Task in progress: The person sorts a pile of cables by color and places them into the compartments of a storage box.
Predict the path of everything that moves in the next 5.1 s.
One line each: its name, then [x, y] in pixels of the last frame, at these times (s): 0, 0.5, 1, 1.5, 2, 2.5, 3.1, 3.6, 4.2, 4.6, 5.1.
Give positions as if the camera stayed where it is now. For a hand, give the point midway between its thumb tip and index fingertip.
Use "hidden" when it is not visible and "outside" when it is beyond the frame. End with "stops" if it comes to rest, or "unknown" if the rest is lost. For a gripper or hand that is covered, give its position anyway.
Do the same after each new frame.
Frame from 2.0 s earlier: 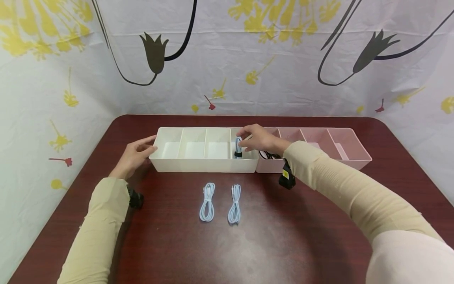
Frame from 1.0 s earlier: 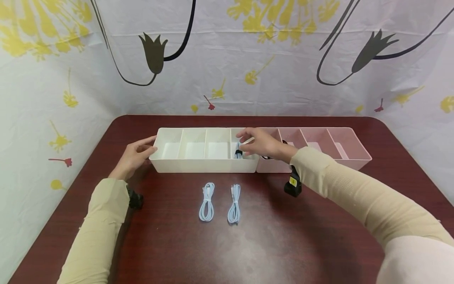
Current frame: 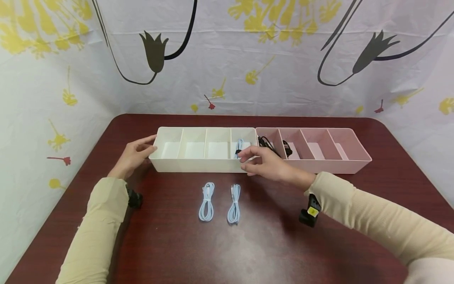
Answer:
right hand: [245, 163] [244, 177] [243, 186] [241, 190] stops

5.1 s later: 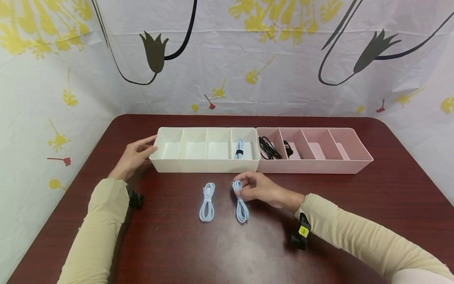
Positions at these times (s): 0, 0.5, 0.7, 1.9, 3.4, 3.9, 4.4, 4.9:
light blue coiled cable: [240, 201] [240, 198] [240, 197] [232, 177] [224, 145] [221, 141] [217, 139] [215, 141]
right hand: [239, 188] [240, 185] [240, 184] [231, 165] [224, 135] [222, 129] [218, 128] [217, 131]

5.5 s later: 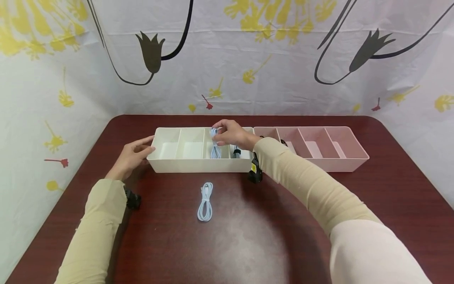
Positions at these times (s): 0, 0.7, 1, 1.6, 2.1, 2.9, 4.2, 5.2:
right hand: [217, 135] [214, 136] [212, 136] [211, 139] [211, 141] [211, 140] [215, 138] [214, 151]

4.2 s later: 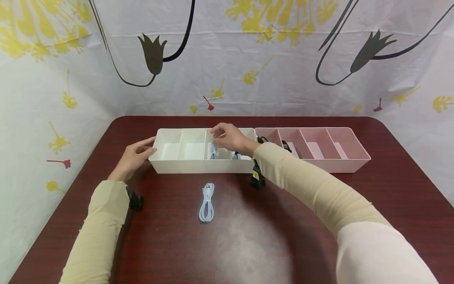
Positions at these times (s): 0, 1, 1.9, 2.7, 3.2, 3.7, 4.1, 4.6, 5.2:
right hand: [216, 138] [215, 152] [214, 169] [214, 180] [214, 184] [213, 188] stops

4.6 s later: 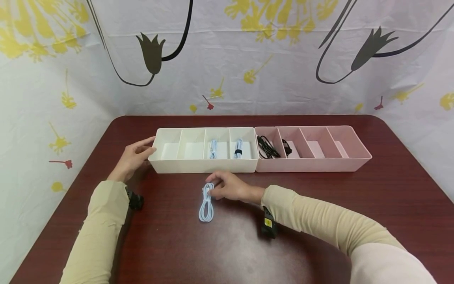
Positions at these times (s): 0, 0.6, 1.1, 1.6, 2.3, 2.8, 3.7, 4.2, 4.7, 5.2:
light blue coiled cable: [206, 202] [207, 203] [207, 202] [207, 202] [207, 202] [208, 202] [209, 202] [212, 201] [215, 201] [217, 201]

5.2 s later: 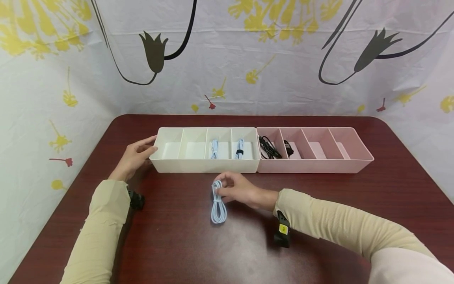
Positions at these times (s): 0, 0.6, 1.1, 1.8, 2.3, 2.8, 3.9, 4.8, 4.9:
light blue coiled cable: [218, 201] [215, 194] [214, 183] [211, 164] [209, 150] [203, 135] [196, 135] [190, 145] [191, 145]
right hand: [219, 189] [215, 181] [214, 169] [211, 150] [208, 138] [203, 123] [197, 123] [190, 134] [189, 134]

